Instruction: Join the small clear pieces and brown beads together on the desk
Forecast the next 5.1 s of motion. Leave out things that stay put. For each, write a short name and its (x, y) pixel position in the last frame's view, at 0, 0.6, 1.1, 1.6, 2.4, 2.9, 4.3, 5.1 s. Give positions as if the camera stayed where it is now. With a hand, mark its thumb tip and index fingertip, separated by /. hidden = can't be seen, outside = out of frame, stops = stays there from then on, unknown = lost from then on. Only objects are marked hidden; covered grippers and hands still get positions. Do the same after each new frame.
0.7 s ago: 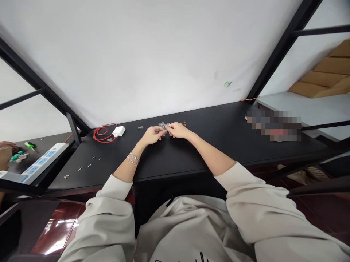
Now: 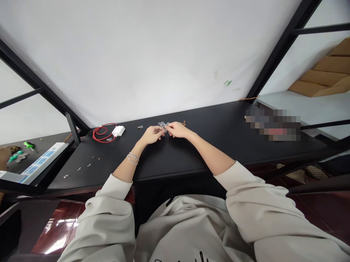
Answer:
small clear piece: (141, 127) (141, 127) (141, 127) (141, 127) (141, 127) (141, 127) (141, 127) (148, 126)
left hand: (167, 131)/(165, 133) (166, 132)/(165, 133) (166, 132)/(165, 133) (166, 134)/(163, 132) (166, 133)/(162, 131) (165, 134)/(162, 132) (167, 134)/(163, 132) (149, 128)/(149, 127)
right hand: (163, 127)/(170, 133) (163, 128)/(170, 134) (164, 129)/(169, 133) (166, 129)/(167, 132) (165, 131)/(165, 131) (187, 115)/(187, 113) (167, 127)/(167, 124) (173, 127)/(169, 125)

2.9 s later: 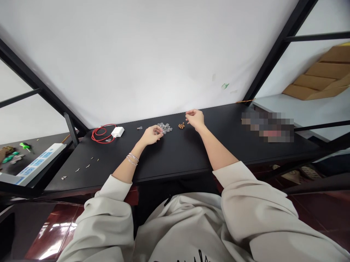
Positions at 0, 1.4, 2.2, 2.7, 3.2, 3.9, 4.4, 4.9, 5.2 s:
small clear piece: (139, 128) (139, 128) (147, 127) (155, 128) hidden hidden hidden hidden hidden
left hand: (165, 135)/(161, 132) (166, 134)/(162, 132) (148, 129)/(149, 128) (156, 128)/(154, 127) (160, 129)/(157, 129) (163, 129)/(161, 128) (165, 130)/(160, 128) (164, 130)/(158, 128) (164, 132)/(161, 127)
right hand: (186, 116)/(186, 114) (166, 128)/(166, 125) (172, 128)/(168, 126) (169, 133)/(167, 131) (169, 134)/(168, 130) (165, 128)/(165, 130) (169, 121)/(170, 127) (186, 115)/(184, 115) (188, 120)/(187, 120)

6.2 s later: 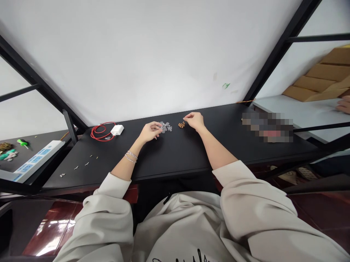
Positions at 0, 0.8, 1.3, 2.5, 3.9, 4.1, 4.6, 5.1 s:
left hand: (164, 131)/(162, 127) (164, 132)/(162, 128) (164, 132)/(162, 128) (155, 131)/(155, 127) (158, 126)/(159, 126) (162, 123)/(162, 125) (164, 127)/(163, 128) (164, 129)/(161, 128)
right hand: (184, 119)/(184, 119) (183, 123)/(181, 122) (184, 122)/(180, 121) (170, 126)/(170, 125) (167, 128)/(166, 127) (165, 127)/(163, 126) (164, 128)/(165, 128) (172, 120)/(172, 123)

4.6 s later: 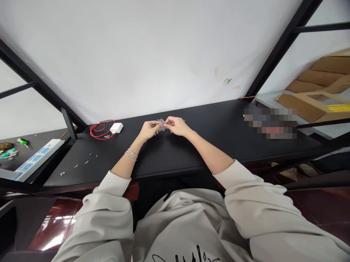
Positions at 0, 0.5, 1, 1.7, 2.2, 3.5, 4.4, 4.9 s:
right hand: (164, 125)/(165, 126) (172, 117)/(172, 120) (188, 117)/(187, 115) (186, 123)/(184, 121) (176, 122)/(175, 120) (168, 123)/(168, 125) stops

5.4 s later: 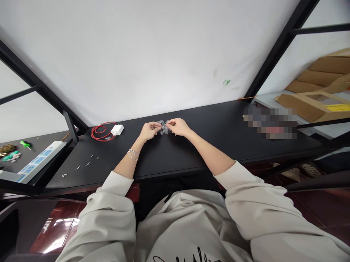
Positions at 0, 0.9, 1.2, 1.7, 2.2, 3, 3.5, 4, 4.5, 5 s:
left hand: (163, 128)/(161, 127) (163, 129)/(162, 128) (165, 128)/(162, 128) (165, 128)/(162, 128) (161, 127)/(161, 126) (156, 125)/(158, 125) (157, 126)/(159, 126) (163, 130)/(160, 128) stops
right hand: (166, 125)/(166, 127) (166, 123)/(166, 125) (167, 123)/(167, 124) (167, 123)/(167, 124) (168, 123)/(169, 124) (173, 124)/(172, 124) (172, 128)/(172, 127) (171, 131)/(168, 127) stops

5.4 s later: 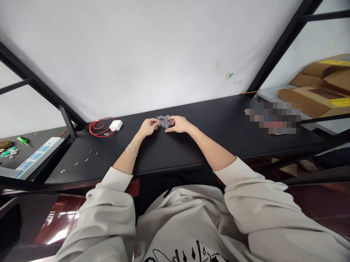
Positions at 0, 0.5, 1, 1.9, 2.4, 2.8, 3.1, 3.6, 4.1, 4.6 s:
left hand: (161, 123)/(161, 123) (159, 123)/(161, 123) (156, 124)/(159, 122) (158, 126)/(160, 122) (156, 126)/(160, 122) (156, 125)/(158, 121) (156, 126)/(157, 122) (162, 124)/(162, 121) (155, 116)/(155, 118) (150, 118)/(148, 118)
right hand: (165, 131)/(167, 121) (168, 128)/(167, 121) (168, 128)/(167, 122) (168, 128)/(167, 122) (168, 129)/(167, 122) (169, 127)/(168, 123) (171, 126)/(169, 124) (168, 124)/(167, 122) (182, 108)/(181, 107) (182, 122)/(181, 120)

